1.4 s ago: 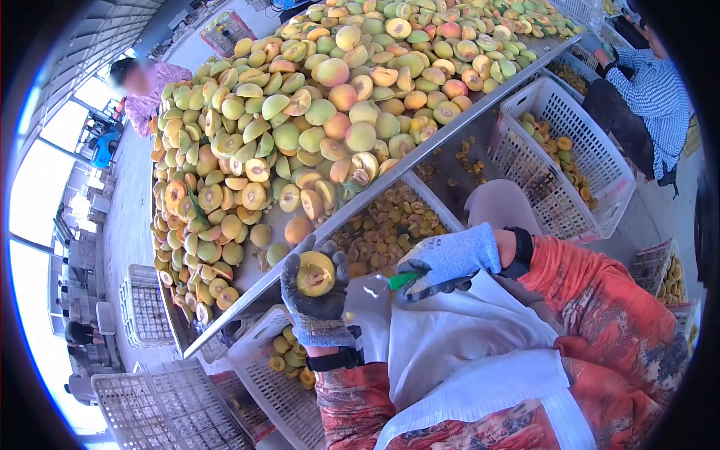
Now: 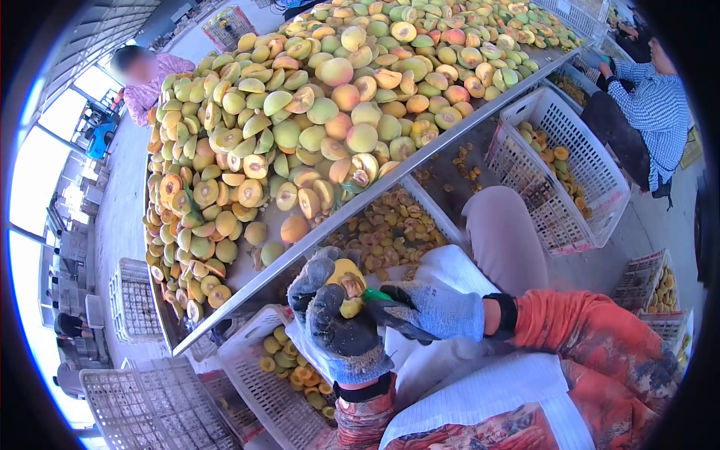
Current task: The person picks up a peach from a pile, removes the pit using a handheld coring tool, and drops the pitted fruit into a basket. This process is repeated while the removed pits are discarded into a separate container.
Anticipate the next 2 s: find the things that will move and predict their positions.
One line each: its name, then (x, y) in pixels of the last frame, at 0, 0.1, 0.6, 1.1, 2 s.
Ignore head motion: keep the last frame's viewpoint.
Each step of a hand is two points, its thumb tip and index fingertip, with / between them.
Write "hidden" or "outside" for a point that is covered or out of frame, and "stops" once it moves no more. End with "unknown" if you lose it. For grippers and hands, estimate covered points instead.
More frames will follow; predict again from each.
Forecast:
yellow peach half: (347, 288) (346, 286) (325, 293) (322, 305) (347, 290)
green-handled coring tool: (376, 296) (372, 293) (359, 292) (354, 301) (370, 291)
left hand: (331, 293)/(322, 265) (330, 292)/(320, 265) (289, 294)/(296, 261) (290, 305)/(292, 278) (325, 282)/(328, 262)
right hand: (377, 310)/(383, 306) (377, 300)/(377, 318) (372, 316)/(374, 292) (359, 327)/(360, 297) (378, 312)/(378, 288)

